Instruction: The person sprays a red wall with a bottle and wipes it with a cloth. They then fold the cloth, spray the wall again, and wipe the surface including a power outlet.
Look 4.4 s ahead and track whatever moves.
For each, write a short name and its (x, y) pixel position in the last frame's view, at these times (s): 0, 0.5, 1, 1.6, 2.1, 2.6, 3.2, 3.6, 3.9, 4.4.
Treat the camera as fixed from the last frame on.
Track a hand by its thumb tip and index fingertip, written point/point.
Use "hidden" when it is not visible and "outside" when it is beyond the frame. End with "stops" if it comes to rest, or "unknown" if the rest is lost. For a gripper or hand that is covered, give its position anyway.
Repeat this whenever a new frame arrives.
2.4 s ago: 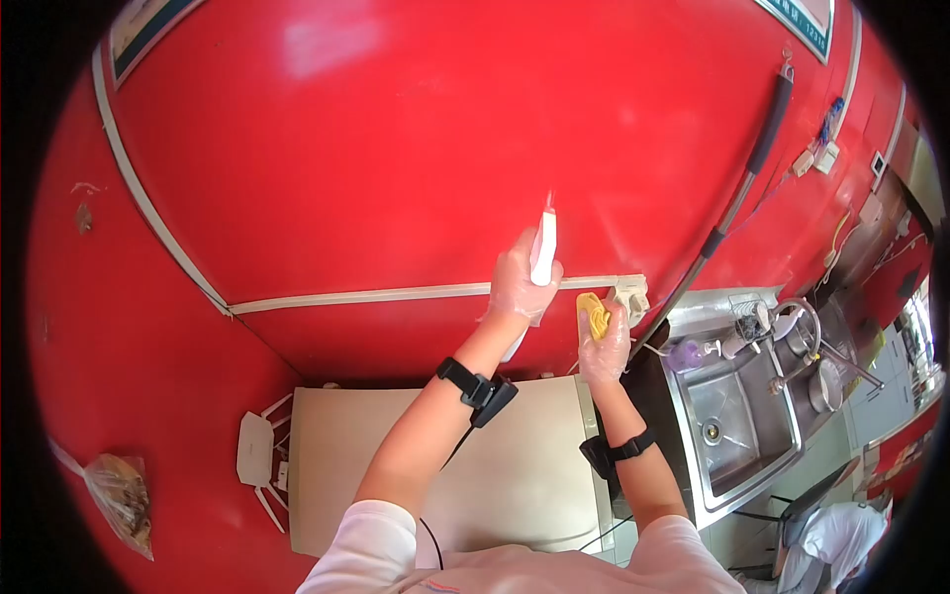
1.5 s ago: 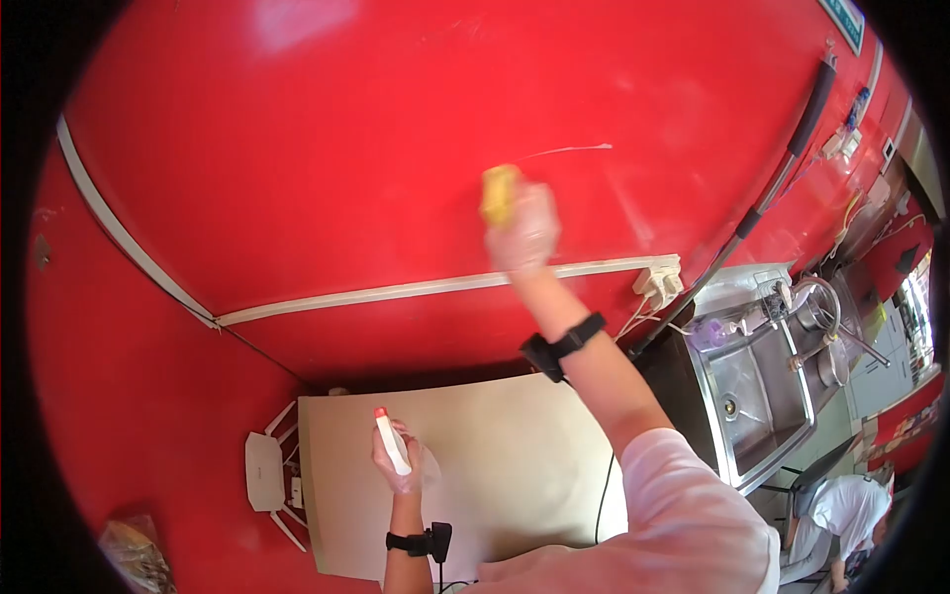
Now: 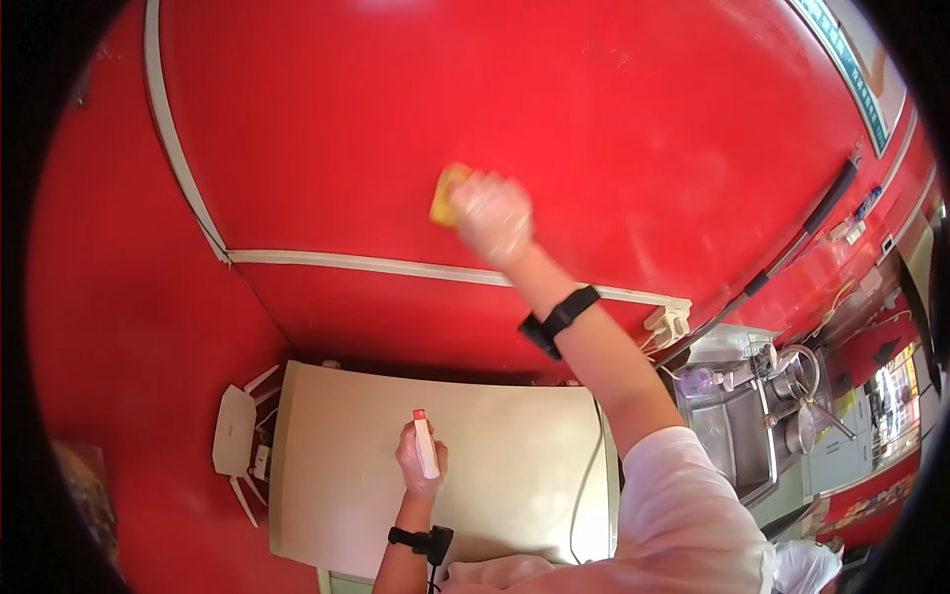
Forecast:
yellow cloth: (451, 196) (682, 58) (572, 214) (604, 180) (603, 203) (606, 192) (602, 194) (608, 192) (602, 228) (595, 224)
right hand: (470, 207)/(465, 197) (678, 61)/(690, 52) (586, 222)/(587, 208) (606, 143)/(620, 155) (614, 153)/(621, 171) (612, 149)/(620, 169) (612, 148)/(621, 168) (616, 142)/(627, 167) (614, 183)/(626, 205) (608, 176)/(617, 196)

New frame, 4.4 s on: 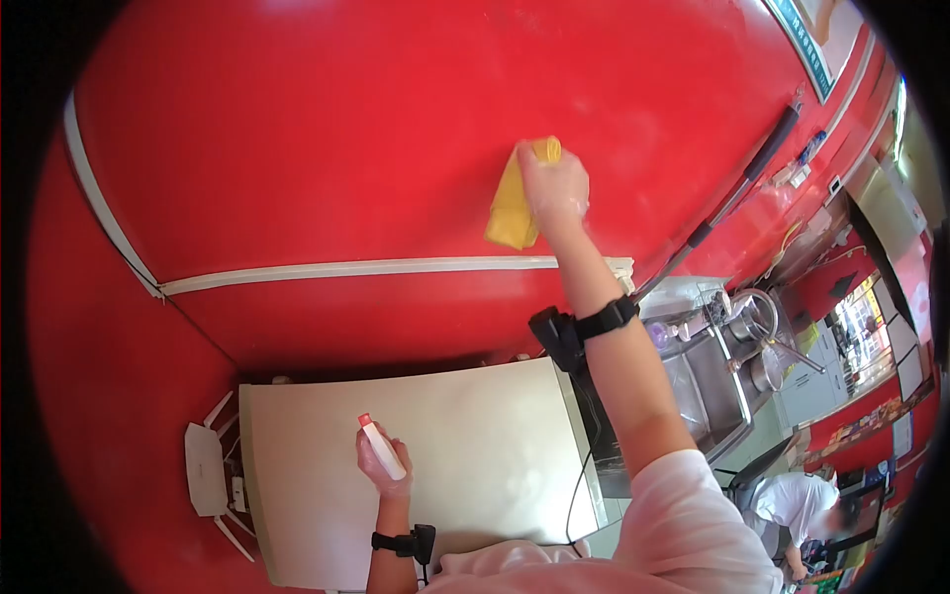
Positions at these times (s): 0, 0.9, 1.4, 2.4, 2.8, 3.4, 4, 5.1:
white spray bottle with red nozzle: (384, 451) (379, 452) (372, 457) (389, 456) (385, 453) (381, 445) (333, 469) (327, 500)
yellow cloth: (517, 193) (656, 190) (411, 242) (350, 230) (276, 270) (588, 243) (339, 189) (474, 466)
left hand: (398, 436)/(378, 427) (397, 436)/(376, 427) (389, 444)/(346, 421) (394, 440)/(377, 429) (392, 435)/(377, 430) (389, 436)/(373, 425) (340, 459)/(327, 451) (337, 490)/(317, 474)
right hand: (525, 141)/(537, 161) (665, 157)/(680, 175) (410, 243)/(406, 236) (359, 239)/(355, 222) (267, 274)/(263, 268) (585, 245)/(596, 229) (344, 203)/(343, 182) (505, 430)/(463, 433)

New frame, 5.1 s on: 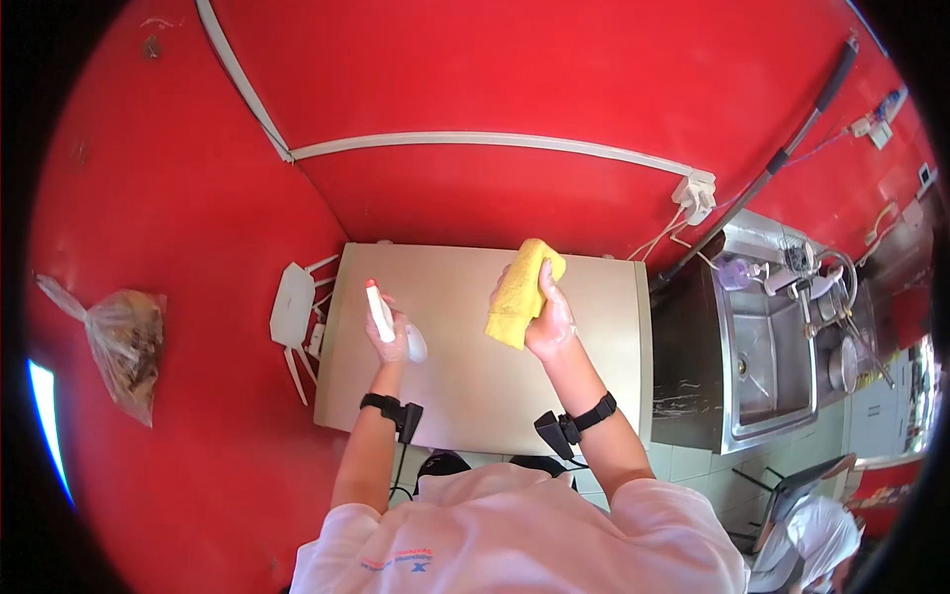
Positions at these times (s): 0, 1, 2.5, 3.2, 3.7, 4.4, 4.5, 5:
white spray bottle with red nozzle: (389, 321) (373, 325) (405, 105) (356, 237) (355, 268) stops
yellow cloth: (521, 293) (412, 353) (491, 202) (486, 110) (473, 49) (405, 38) (378, 83) (432, 42)
left hand: (401, 315)/(389, 293) (387, 326)/(383, 309) (416, 108)/(415, 92) (373, 233)/(363, 219) (373, 264)/(364, 252) stops
right hand: (554, 260)/(520, 261) (440, 345)/(422, 315) (498, 183)/(508, 182) (480, 115)/(499, 103) (461, 54)/(472, 44) (403, 44)/(408, 40) (385, 95)/(382, 86) (420, 45)/(433, 45)

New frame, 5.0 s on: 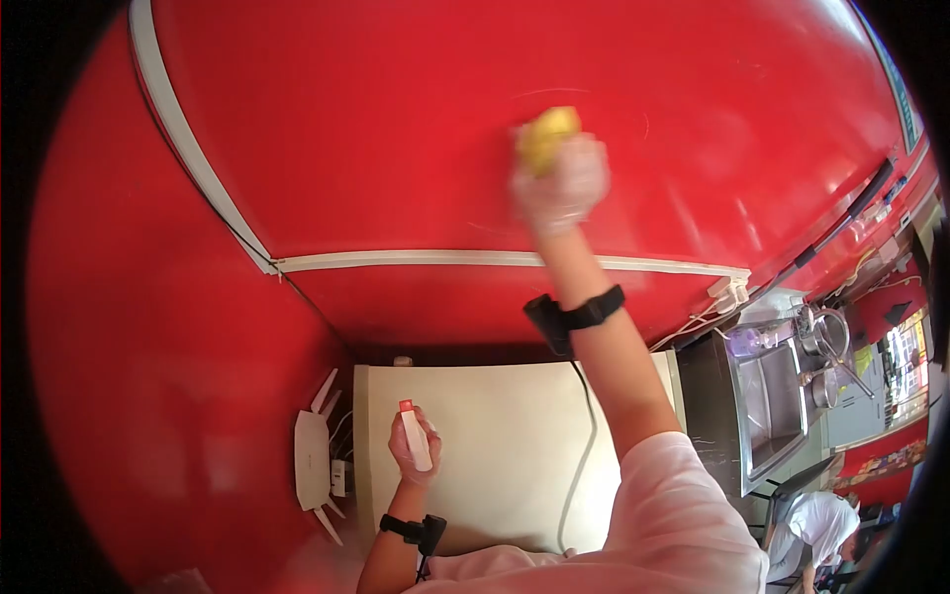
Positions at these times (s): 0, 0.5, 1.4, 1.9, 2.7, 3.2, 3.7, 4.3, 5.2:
yellow cloth: (548, 137) (596, 170) (528, 143) (528, 127) (523, 153) (543, 129) (577, 119) (548, 178) (580, 149)
right hand: (522, 134)/(553, 145) (573, 165)/(606, 174) (513, 141)/(535, 145) (513, 108)/(537, 113) (515, 153)/(540, 159) (532, 136)/(557, 143) (561, 112)/(587, 124) (539, 186)/(556, 183) (557, 152)/(588, 155)

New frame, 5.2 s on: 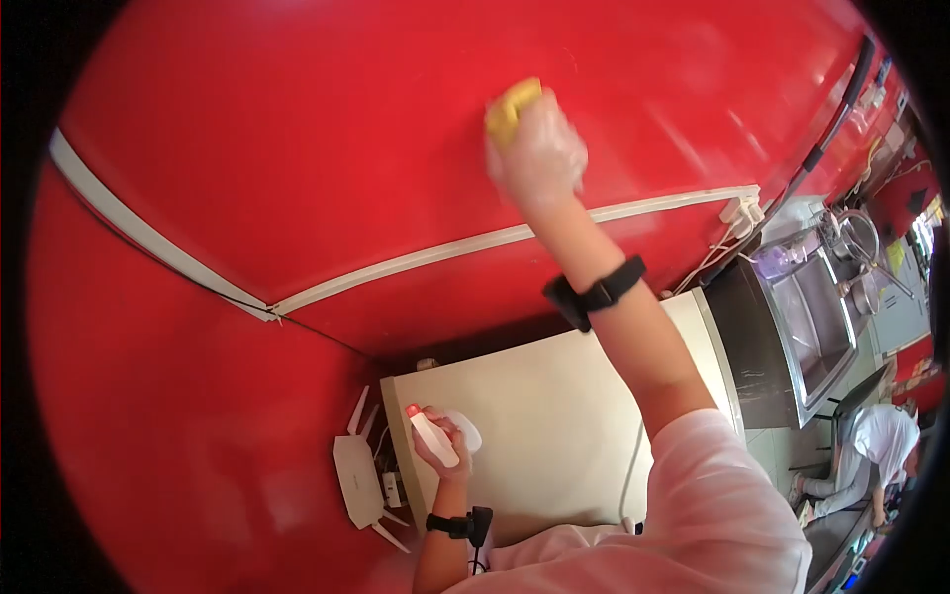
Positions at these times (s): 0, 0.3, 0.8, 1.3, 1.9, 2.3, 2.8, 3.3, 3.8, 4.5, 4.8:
white spray bottle with red nozzle: (441, 437) (439, 438) (439, 438) (439, 437) (452, 429) (422, 450) (414, 454) (412, 453) (406, 460) stops
yellow cloth: (512, 108) (498, 52) (492, 32) (432, 86) (431, 39) (372, 250) (246, 222) (229, 65) (237, 235) (722, 90) outside
left hand: (458, 428)/(431, 411) (460, 429)/(434, 414) (460, 428)/(435, 415) (453, 428)/(435, 412) (463, 421)/(443, 409) (433, 441)/(413, 427) (426, 440)/(405, 434) (422, 443)/(404, 438) (415, 446)/(395, 437) (411, 449)/(367, 428) (410, 445)/(392, 437)
right hand: (489, 121)/(522, 113) (477, 68)/(509, 56) (475, 68)/(508, 52) (441, 110)/(456, 98) (400, 64)/(430, 44) (380, 268)/(366, 260) (262, 239)/(247, 231) (237, 93)/(231, 54) (212, 273)/(209, 265) (744, 58)/(751, 82) outside

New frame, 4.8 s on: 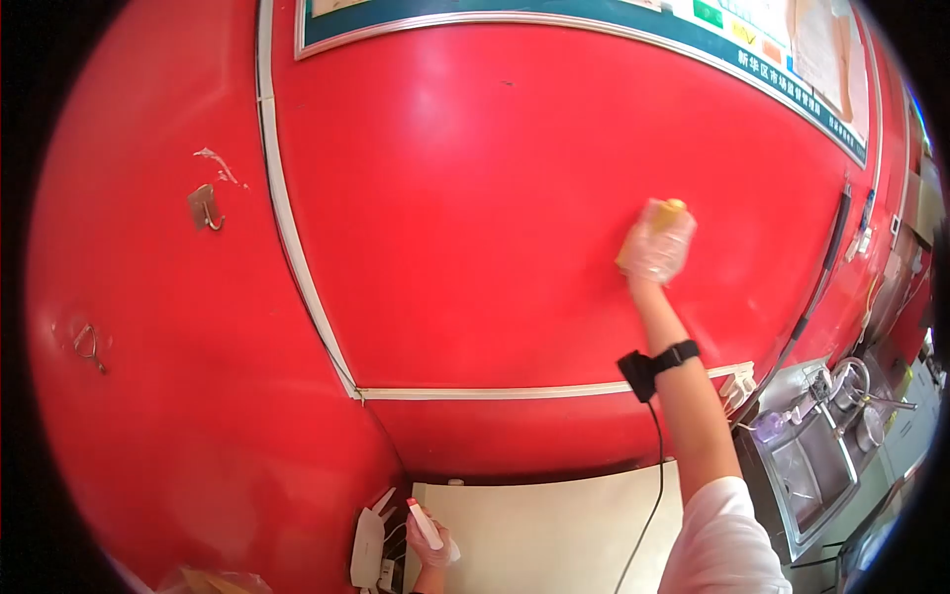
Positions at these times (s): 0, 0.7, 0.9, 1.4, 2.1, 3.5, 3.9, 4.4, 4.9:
white spray bottle with red nozzle: (429, 530) (428, 530) (425, 530) (428, 530) (439, 526) (511, 544) (583, 544) (585, 543) (589, 539)
yellow cloth: (653, 229) (374, 265) (486, 143) (749, 202) (346, 239) (715, 110) (803, 205) (639, 202) (676, 262)
left hand: (438, 525)/(426, 513) (440, 528)/(425, 512) (436, 527)/(422, 511) (438, 524)/(427, 513) (449, 527)/(436, 517) (516, 539)/(509, 527) (569, 530)/(577, 525) (599, 536)/(586, 527) (600, 538)/(585, 523)
right hand: (651, 199)/(671, 212) (379, 279)/(369, 266) (502, 166)/(504, 152) (759, 180)/(766, 209) (363, 239)/(336, 226) (710, 122)/(727, 113) (799, 203)/(806, 204) (650, 218)/(649, 182) (684, 272)/(686, 252)

